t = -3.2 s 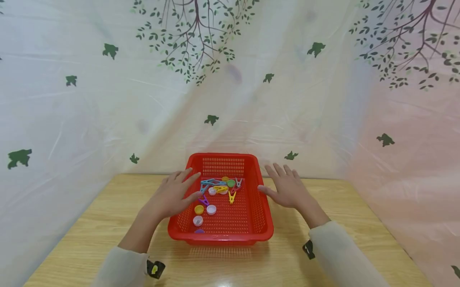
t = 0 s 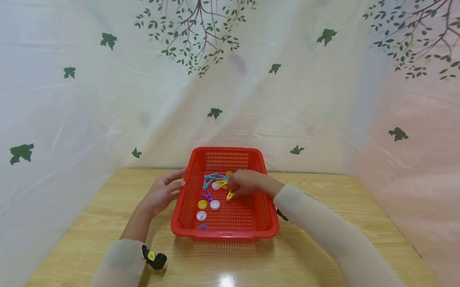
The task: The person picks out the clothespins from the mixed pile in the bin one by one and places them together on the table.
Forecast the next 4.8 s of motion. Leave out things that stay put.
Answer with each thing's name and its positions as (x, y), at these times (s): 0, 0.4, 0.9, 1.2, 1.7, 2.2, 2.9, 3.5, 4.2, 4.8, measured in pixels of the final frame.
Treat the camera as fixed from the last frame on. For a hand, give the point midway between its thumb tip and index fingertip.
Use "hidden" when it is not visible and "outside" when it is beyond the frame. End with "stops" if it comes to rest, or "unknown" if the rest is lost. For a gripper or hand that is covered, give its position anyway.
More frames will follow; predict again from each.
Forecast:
yellow clothespin: (231, 195) (230, 190) (240, 181) (246, 174) (259, 167) (274, 166) (299, 176) (322, 180) (334, 181) (336, 187)
right hand: (230, 195) (234, 189) (244, 182) (249, 177) (261, 170) (274, 171) (301, 180) (322, 183) (334, 185) (337, 191)

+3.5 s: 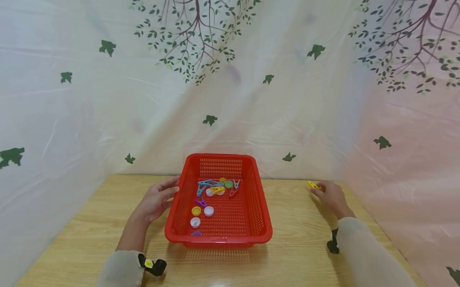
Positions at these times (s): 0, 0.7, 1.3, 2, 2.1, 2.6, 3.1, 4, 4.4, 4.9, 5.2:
yellow clothespin: (313, 186) (325, 187) (327, 192) stops
right hand: (313, 189) (325, 191) (328, 196) (328, 198) (328, 198) (326, 187) (315, 172) (279, 159) (262, 159) (248, 167) (242, 173)

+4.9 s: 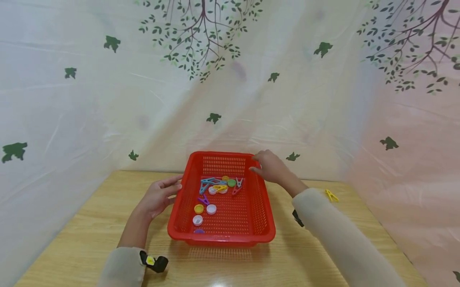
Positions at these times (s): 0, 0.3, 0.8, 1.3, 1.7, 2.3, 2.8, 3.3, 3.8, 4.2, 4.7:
gray clothespin: (239, 183) (239, 183) (239, 183) (239, 183) (239, 184) (238, 185) (235, 188) (233, 191) (230, 195) (229, 194) (224, 204)
right hand: (251, 166) (245, 172) (237, 179) (230, 184) (230, 186) (232, 190) (230, 194) (228, 201) (226, 203) (229, 200) (225, 208)

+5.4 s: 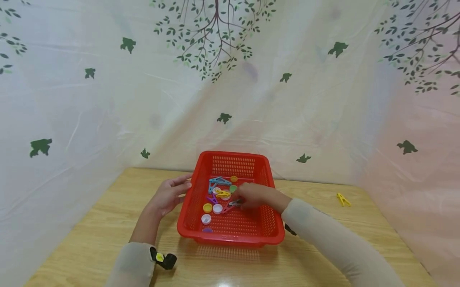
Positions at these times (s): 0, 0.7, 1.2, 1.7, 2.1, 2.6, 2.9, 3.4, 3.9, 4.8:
gray clothespin: (234, 203) (234, 205) (233, 200) (235, 194) (235, 188) (236, 185) (240, 180) (251, 174) (269, 170) (311, 183)
right hand: (235, 207) (235, 208) (234, 203) (237, 197) (238, 192) (239, 188) (242, 184) (254, 179) (271, 174) (310, 186)

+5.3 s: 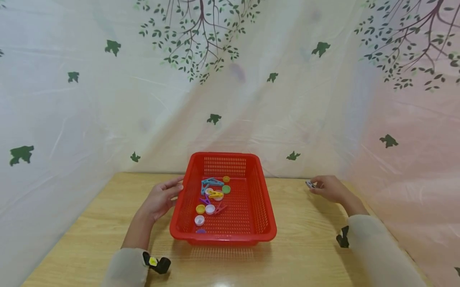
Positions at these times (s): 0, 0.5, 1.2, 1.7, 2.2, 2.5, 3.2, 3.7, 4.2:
gray clothespin: (310, 184) (315, 191) (317, 195) stops
right hand: (310, 187) (314, 193) (317, 198) (319, 195) (318, 181) (307, 175) (264, 179) (244, 191) (233, 204)

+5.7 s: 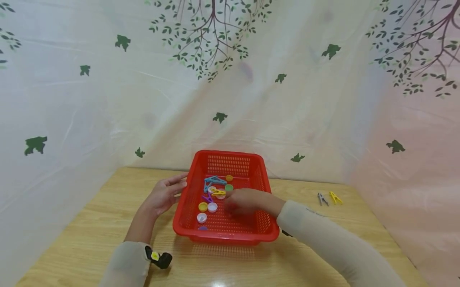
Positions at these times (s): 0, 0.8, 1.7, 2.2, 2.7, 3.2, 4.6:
red clothespin: hidden (234, 198) (262, 174) (286, 174) (299, 182) (300, 191) (308, 195)
right hand: (228, 215) (235, 202) (262, 178) (284, 177) (296, 184) (298, 194) (307, 198)

